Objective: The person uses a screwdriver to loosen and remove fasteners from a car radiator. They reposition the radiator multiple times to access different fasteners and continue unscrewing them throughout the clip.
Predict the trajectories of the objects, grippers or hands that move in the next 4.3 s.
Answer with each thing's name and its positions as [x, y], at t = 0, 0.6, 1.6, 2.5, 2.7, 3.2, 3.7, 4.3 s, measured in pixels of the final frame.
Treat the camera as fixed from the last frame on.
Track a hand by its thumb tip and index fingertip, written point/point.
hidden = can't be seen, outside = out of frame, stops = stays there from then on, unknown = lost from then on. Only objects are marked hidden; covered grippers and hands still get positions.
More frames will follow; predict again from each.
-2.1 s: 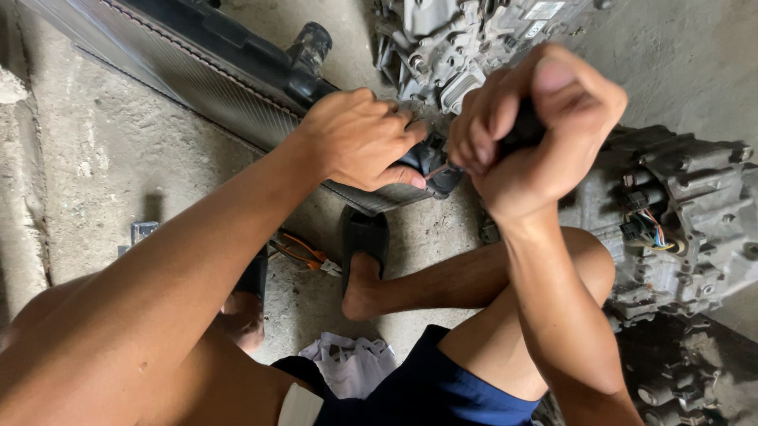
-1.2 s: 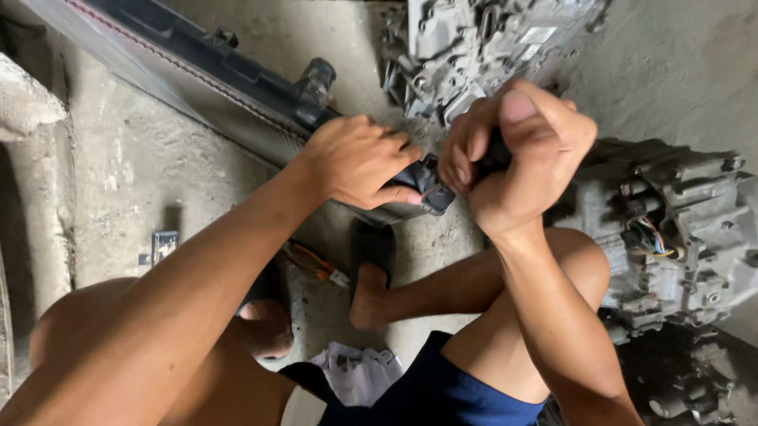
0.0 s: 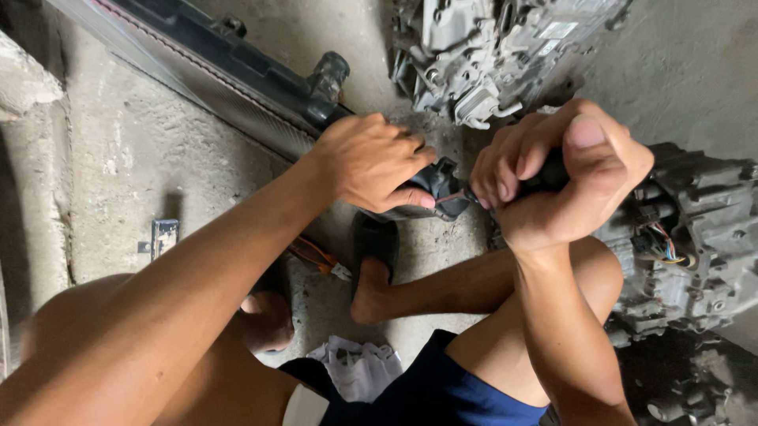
car radiator with black top tank: [237, 83] [244, 88] [244, 79] [225, 87] [237, 89] [245, 88] [251, 98] [251, 94]
black and red handled screwdriver: [515, 183] [521, 175] [534, 178] [479, 182] [513, 208] [507, 245] [500, 205] [503, 159]
left hand: [428, 210]/[410, 154] [435, 207]/[415, 153] [433, 207]/[414, 151] [434, 224]/[399, 162] [429, 228]/[405, 167] [435, 221]/[402, 165] [433, 223]/[403, 170] [439, 211]/[420, 160]
right hand: [598, 121]/[535, 179] [659, 125]/[563, 165] [652, 152]/[546, 178] [543, 107]/[492, 159] [555, 169]/[510, 207] [569, 253]/[514, 252] [576, 184]/[497, 208] [603, 88]/[529, 152]

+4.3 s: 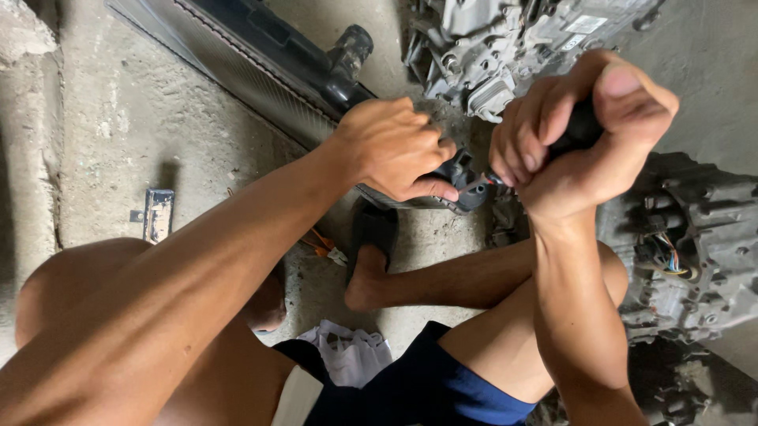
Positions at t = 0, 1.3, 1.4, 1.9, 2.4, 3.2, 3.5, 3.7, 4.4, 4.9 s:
black and red handled screwdriver: [533, 154] [549, 198] [544, 189] [530, 160] [535, 156] [558, 205] [550, 190] [552, 178] [553, 172] [561, 221]
left hand: [449, 202]/[432, 148] [455, 213]/[412, 157] [450, 213]/[399, 165] [452, 208]/[395, 165] [453, 205]/[414, 152] [454, 214]/[409, 152] [455, 212]/[400, 161] [454, 210]/[392, 165] [457, 210]/[404, 158] [453, 221]/[411, 154]
right hand: [659, 84]/[560, 148] [692, 143]/[574, 193] [676, 136]/[571, 190] [663, 103]/[567, 143] [692, 86]/[581, 148] [677, 177]/[568, 211] [686, 145]/[570, 197] [680, 128]/[573, 183] [678, 113]/[587, 165] [686, 167]/[568, 222]

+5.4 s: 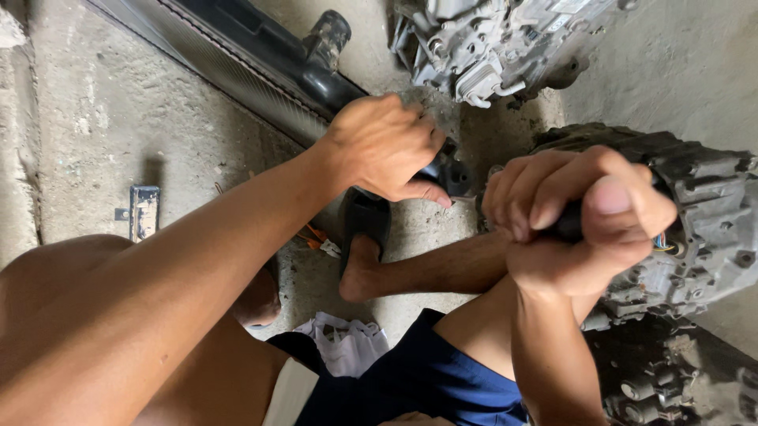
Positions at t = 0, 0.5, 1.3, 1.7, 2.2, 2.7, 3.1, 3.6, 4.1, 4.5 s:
car radiator with black top tank: [243, 57] [244, 54] [248, 54] [248, 55] [248, 60] [244, 58] [245, 59] [208, 57] [238, 70] [244, 62]
black and red handled screwdriver: [539, 217] [545, 178] [543, 161] [547, 174] [521, 226] [543, 178] [542, 175] [541, 191] [539, 250] [533, 237]
left hand: [443, 209]/[402, 139] [443, 204]/[391, 145] [442, 204]/[382, 146] [442, 206]/[393, 141] [443, 214]/[386, 151] [444, 212]/[378, 156] [438, 214]/[375, 156] [432, 222]/[381, 163] [430, 211]/[383, 149] [429, 218]/[420, 128]
right hand: [652, 217]/[542, 219] [674, 155]/[557, 183] [663, 94]/[576, 158] [689, 128]/[568, 177] [646, 232]/[537, 214] [673, 141]/[562, 182] [640, 117]/[569, 174] [660, 126]/[572, 170] [670, 253]/[576, 260] [628, 247]/[539, 246]

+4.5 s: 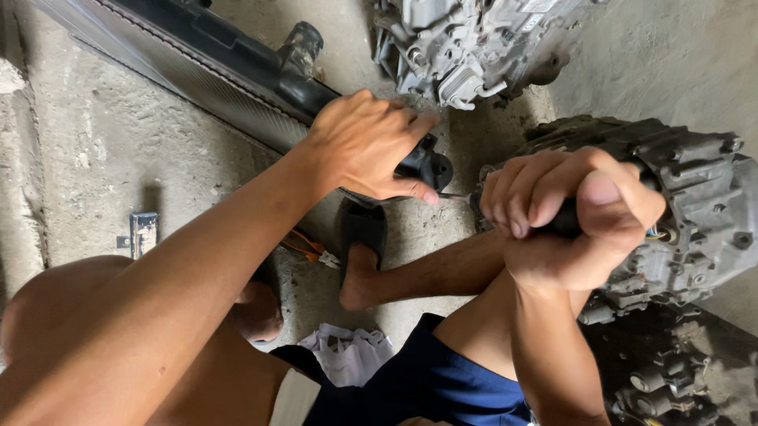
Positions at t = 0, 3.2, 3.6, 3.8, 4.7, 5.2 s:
car radiator with black top tank: [223, 65] [246, 96] [212, 89] [199, 75] [200, 67] [180, 47]
black and red handled screwdriver: [533, 213] hidden [547, 165] [574, 177] [575, 180] [500, 216]
left hand: [427, 210]/[411, 120] [452, 157]/[407, 141] [479, 205]/[440, 156] [469, 210]/[434, 166] [465, 190]/[425, 165] [450, 178]/[427, 134]

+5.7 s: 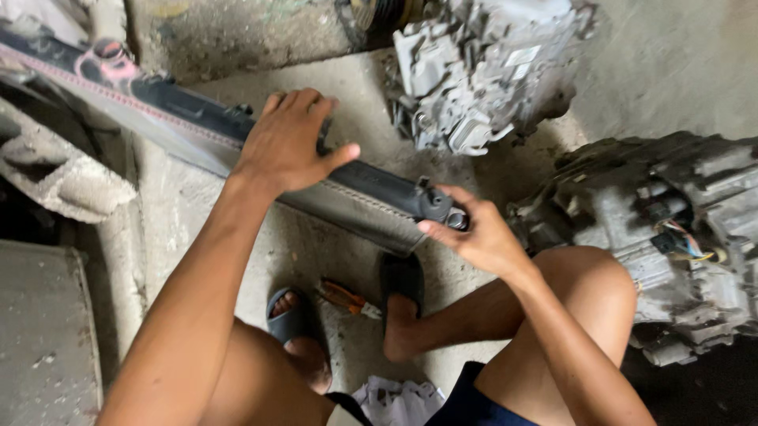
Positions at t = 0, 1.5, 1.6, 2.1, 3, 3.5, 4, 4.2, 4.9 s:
car radiator with black top tank: [219, 144] [232, 150] [233, 149] [231, 144] [235, 139] [235, 138] [235, 143] [234, 142] [229, 143]
black and red handled screwdriver: hidden [453, 163] [446, 161] [413, 217] [369, 272] [468, 177] [432, 166] [432, 170] [394, 272]
left hand: [365, 154]/[336, 110] [340, 129]/[335, 114] [339, 130]/[335, 116] [337, 130]/[331, 126] [335, 132]/[326, 127] [335, 131]/[329, 122] [334, 132]/[330, 122] [334, 133]/[329, 122] [332, 137]/[324, 133]
right hand: [422, 227]/[429, 193] [488, 78]/[484, 142] [469, 77]/[467, 140] [378, 187]/[396, 225] [308, 308]/[337, 317] [498, 104]/[485, 158] [421, 117]/[416, 169] [412, 136]/[417, 183] [348, 280]/[381, 301]

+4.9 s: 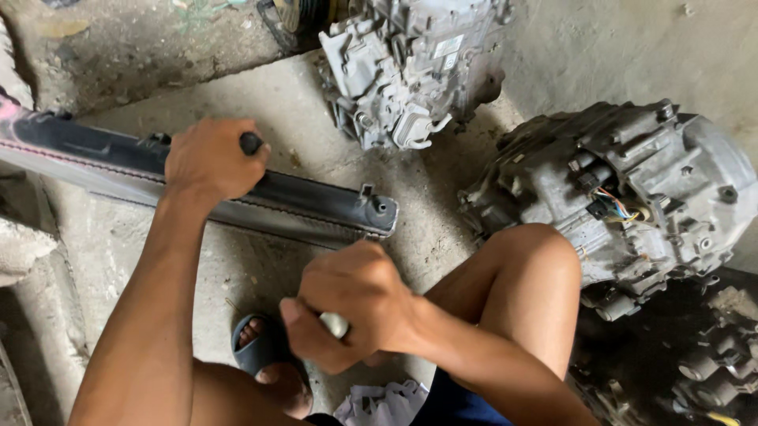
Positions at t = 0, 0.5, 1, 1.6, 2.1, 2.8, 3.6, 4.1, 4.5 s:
car radiator with black top tank: [148, 175] [157, 164] [153, 168] [162, 169] [124, 197] [106, 220] [158, 215] [158, 216] [162, 197]
black and red handled screwdriver: [343, 290] [338, 284] [498, 214] [459, 275] [494, 305] [497, 244] [488, 279] [483, 282] [492, 266]
left hand: [265, 152]/[257, 149] [266, 145]/[258, 141] [263, 149]/[257, 144] [342, 219]/[359, 166] [311, 235]/[363, 186] [302, 274]/[343, 228] [307, 297]/[352, 249] [303, 297]/[330, 275] [314, 265]/[341, 240]
right hand: [295, 308]/[334, 322] [269, 359]/[314, 354] [501, 216]/[526, 210] [463, 239]/[470, 229] [495, 247]/[509, 249] [614, 184]/[564, 219] [603, 243]/[542, 246] [599, 249]/[546, 270] [614, 238]/[572, 262]

